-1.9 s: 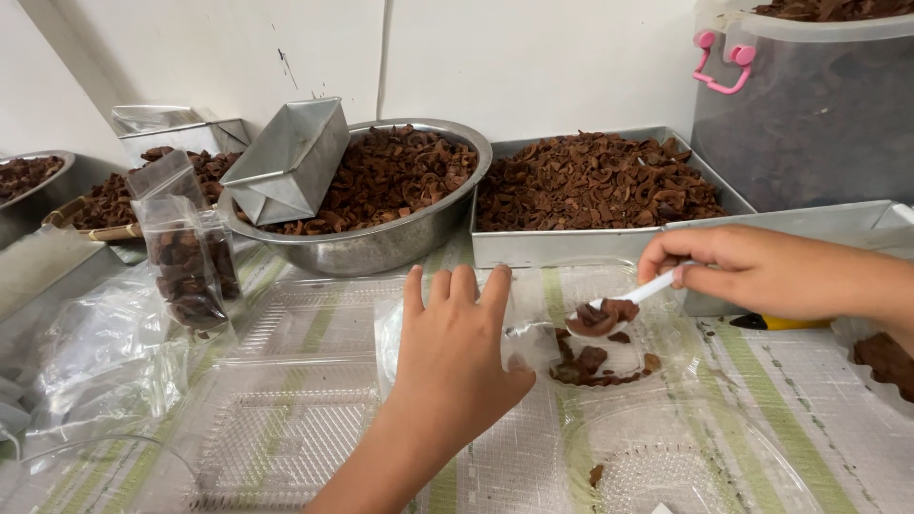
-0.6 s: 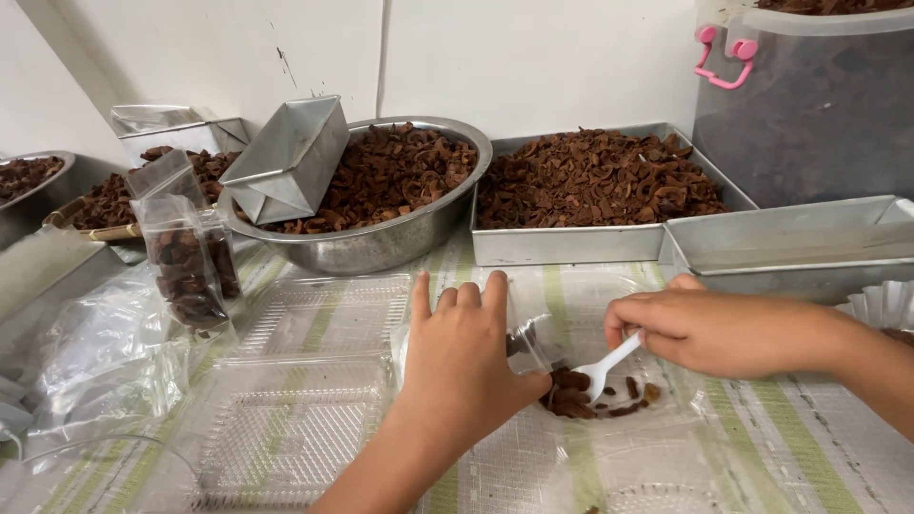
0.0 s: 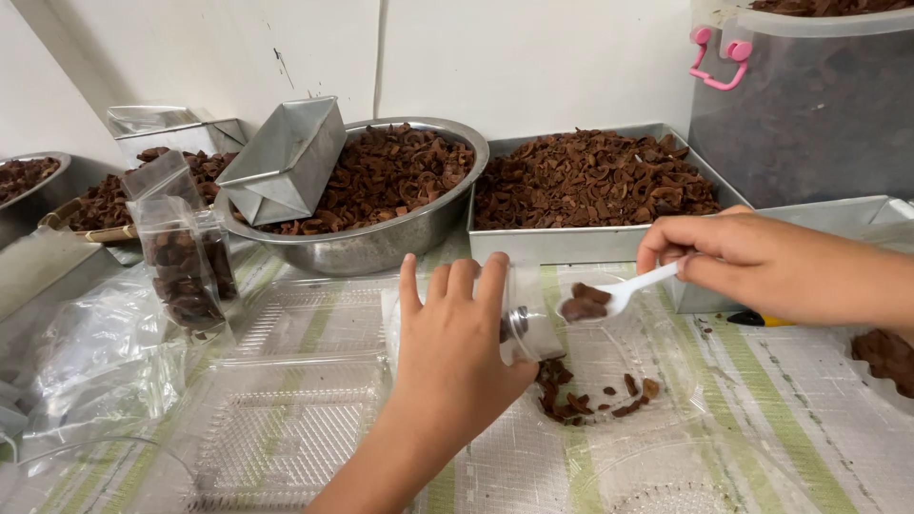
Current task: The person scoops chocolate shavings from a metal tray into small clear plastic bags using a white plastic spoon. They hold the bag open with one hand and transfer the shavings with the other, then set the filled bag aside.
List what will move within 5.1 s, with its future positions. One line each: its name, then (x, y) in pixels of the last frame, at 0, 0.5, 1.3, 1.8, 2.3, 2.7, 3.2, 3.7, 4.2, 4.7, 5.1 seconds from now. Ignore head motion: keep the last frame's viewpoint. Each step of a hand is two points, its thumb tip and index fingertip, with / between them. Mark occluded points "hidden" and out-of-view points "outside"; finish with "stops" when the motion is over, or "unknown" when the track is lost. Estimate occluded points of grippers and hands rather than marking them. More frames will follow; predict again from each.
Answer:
white plastic spoon: (624, 290) (616, 263) (604, 368) (607, 352) (594, 291) (677, 287) (647, 364) (645, 319) (626, 294) (629, 315) (662, 317)
small clear zip bag: (508, 326) (503, 328) (508, 341) (506, 327) (519, 325) (512, 321) (533, 351) (531, 344) (531, 342) (535, 345) (549, 364)
left hand: (530, 360)/(499, 263) (534, 362)/(484, 276) (526, 369)/(490, 277) (528, 358)/(488, 268) (555, 361)/(514, 273) (563, 348)/(536, 330) (582, 385)/(548, 379) (577, 371)/(558, 360) (574, 369)/(556, 364) (582, 373)/(547, 370) (598, 393)/(561, 364)
right hand: (671, 266)/(644, 289) (662, 265)/(632, 259) (630, 343)/(617, 362) (649, 321)/(625, 341) (652, 288)/(606, 282) (708, 261)/(691, 271) (687, 342)/(663, 361) (700, 296)/(666, 308) (697, 280)/(648, 286) (691, 302)/(650, 307) (745, 291)/(696, 314)

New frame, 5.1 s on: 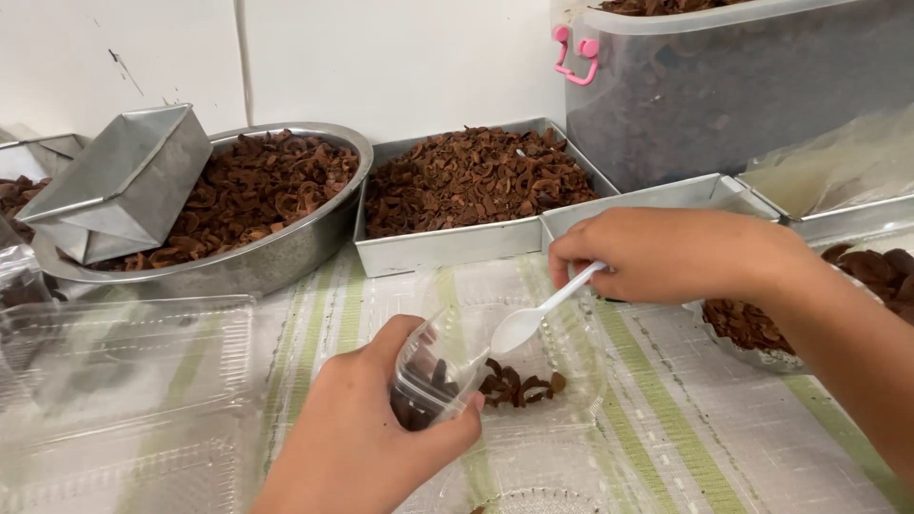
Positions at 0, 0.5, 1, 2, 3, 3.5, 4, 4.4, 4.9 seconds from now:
white plastic spoon: (541, 311) (543, 317) (545, 316) (541, 302) (546, 311) (548, 315) (507, 328) (487, 332) (512, 274)
small clear zip bag: (428, 380) (426, 386) (434, 400) (421, 390) (418, 381) (408, 378) (406, 375) (402, 367) (402, 360)
left hand: (478, 402)/(443, 377) (475, 404)/(434, 354) (487, 418)/(445, 359) (480, 407)/(426, 342) (474, 392)/(417, 316) (468, 388)/(410, 318) (464, 380)/(412, 323) (458, 378)/(403, 323) (454, 372)/(390, 314)
right hand: (607, 277)/(571, 304) (606, 281)/(574, 301) (607, 280)/(575, 301) (599, 268)/(569, 286) (564, 298)/(575, 292) (583, 271)/(567, 289) (554, 308)/(538, 311) (542, 319)/(525, 320) (576, 243)/(550, 255)

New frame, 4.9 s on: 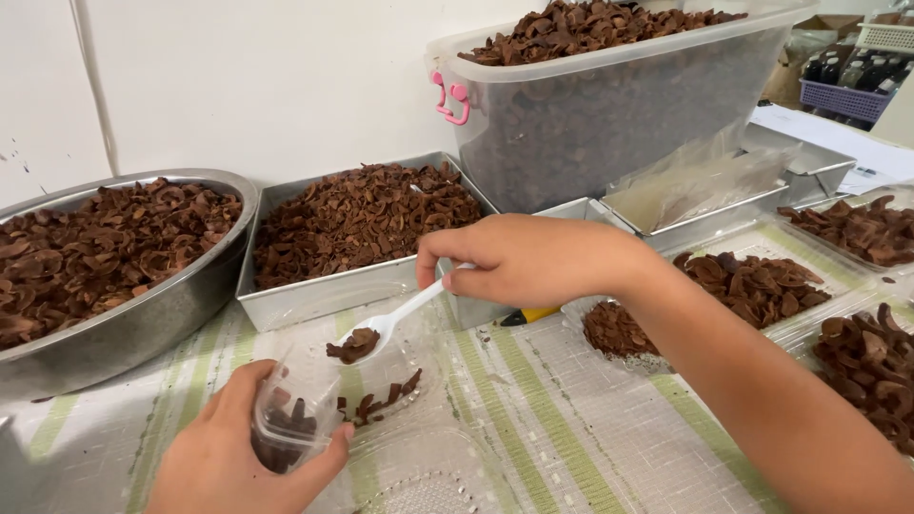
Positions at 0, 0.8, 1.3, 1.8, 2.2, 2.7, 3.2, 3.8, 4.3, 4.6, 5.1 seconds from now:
white plastic spoon: (391, 318) (374, 348) (381, 376) (389, 345) (373, 324) (431, 324) (420, 362) (381, 381) (389, 311) (346, 364) (415, 363)
small clear zip bag: (291, 421) (290, 411) (292, 412) (301, 424) (304, 422) (302, 425) (316, 435) (315, 427) (306, 419) stops
left hand: (349, 426)/(277, 372) (342, 423)/(277, 371) (342, 424)/(276, 371) (352, 437)/(282, 371) (356, 435)/(286, 370) (354, 441)/(284, 368) (367, 458)/(308, 382) (364, 450)/(304, 384) (352, 431)/(280, 377) stops
right hand: (448, 281)/(430, 294) (428, 311)/(403, 323) (428, 319)/(409, 346) (443, 291)/(421, 316) (434, 267)/(409, 291) (460, 275)/(463, 302) (467, 319)/(457, 336) (414, 348)/(431, 355) (445, 272)/(438, 292) (420, 318)/(398, 327) (454, 327)/(457, 338)

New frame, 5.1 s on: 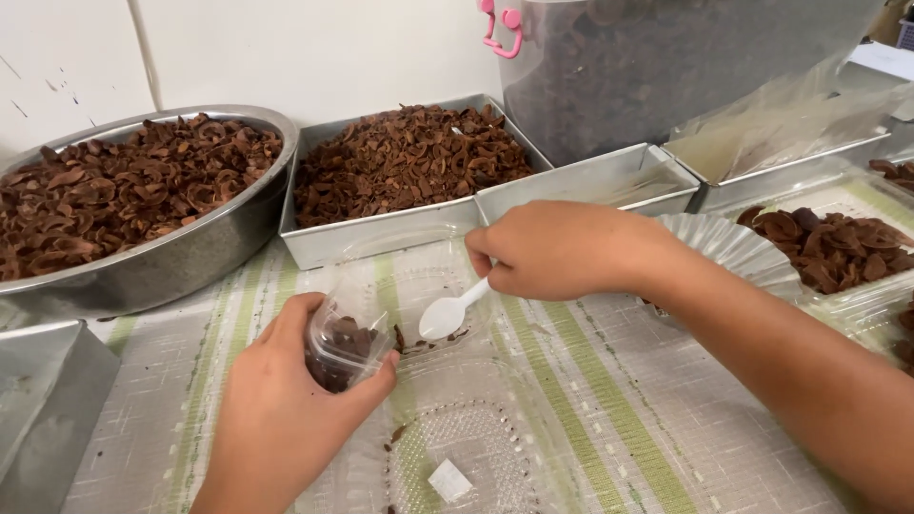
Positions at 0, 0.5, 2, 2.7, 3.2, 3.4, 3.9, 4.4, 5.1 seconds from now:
white plastic spoon: (458, 304) (421, 324) (415, 314) (441, 248) (459, 246) (461, 298) (418, 327) (441, 304) (437, 322)
right hand: (501, 270)/(502, 282) (468, 289)/(465, 304) (468, 275)/(457, 295) (501, 212)/(489, 234) (491, 207)/(496, 231) (490, 249)/(501, 274) (465, 292)/(460, 305) (490, 267)/(479, 283) (486, 276)/(471, 300)

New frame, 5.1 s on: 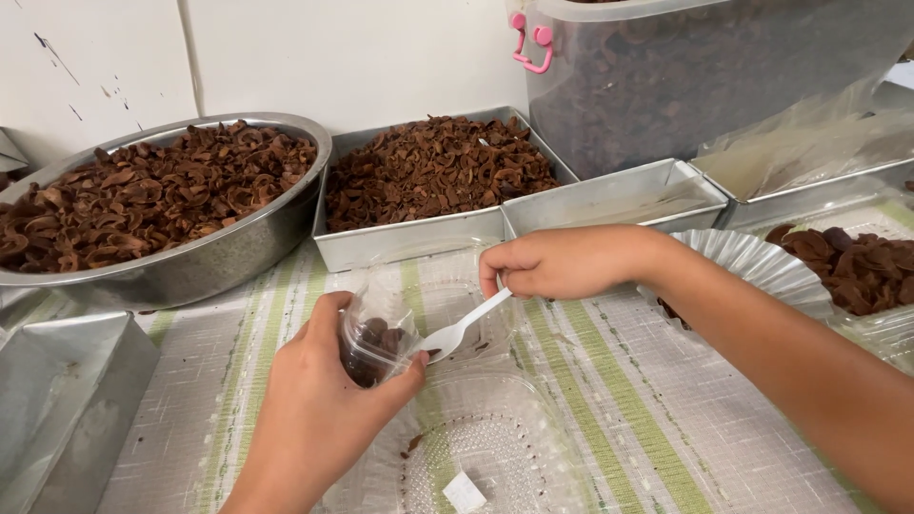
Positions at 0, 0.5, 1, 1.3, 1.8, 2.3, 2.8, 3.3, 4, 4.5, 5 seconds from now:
white plastic spoon: (461, 326) (465, 313) (449, 326) (455, 326) (465, 306) (463, 327) (470, 302) (463, 326) (455, 252) (348, 222) (125, 335)
small clear zip bag: (377, 343) (378, 343) (377, 344) (377, 345) (378, 344) (378, 345) (379, 345) (376, 344) (373, 339) (280, 346) (245, 396)
left hand: (423, 361)/(366, 317) (418, 371)/(368, 315) (410, 373)/(368, 320) (413, 373)/(365, 316) (413, 368)/(365, 317) (412, 373)/(366, 318) (431, 373)/(361, 310) (425, 369)/(358, 308) (424, 364)/(346, 302) (355, 354)/(344, 280) (283, 385)/(333, 388)
right hand: (511, 282)/(496, 305) (512, 274)/(497, 291) (499, 287)/(485, 305) (504, 284)/(487, 306) (512, 270)/(497, 287) (514, 286)/(496, 307) (520, 267)/(508, 285) (516, 283)/(498, 306) (519, 220)/(506, 241) (428, 233)/(404, 209) (255, 304)/(264, 304)

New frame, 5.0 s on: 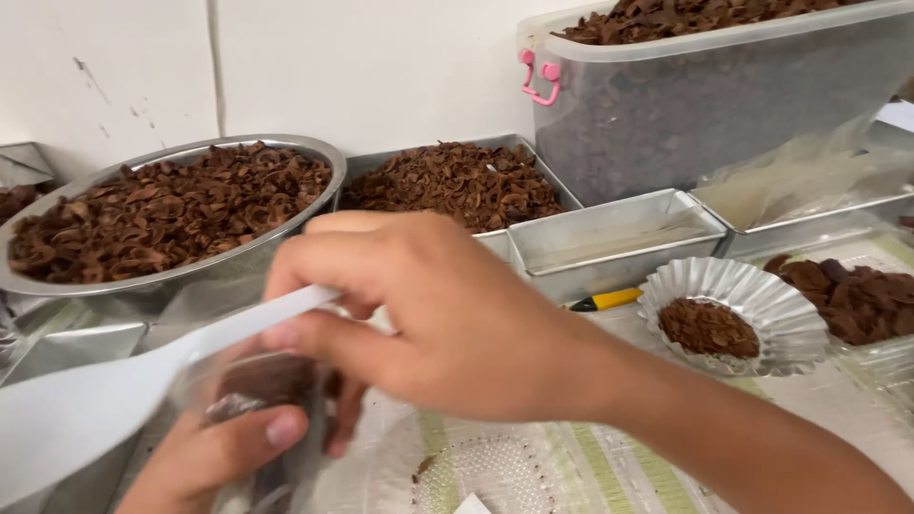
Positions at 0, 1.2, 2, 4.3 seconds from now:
white plastic spoon: (160, 364) (224, 321) (160, 374) (786, 304)
small clear zip bag: (260, 421) (335, 386) (274, 419) outside
left hand: (295, 410)/(340, 413) (288, 322)/(335, 303) (183, 398)/(339, 403) outside
right hand: (278, 336)/(286, 335) (322, 330)/(364, 336) (263, 359)/(316, 348) (827, 354)/(820, 298)

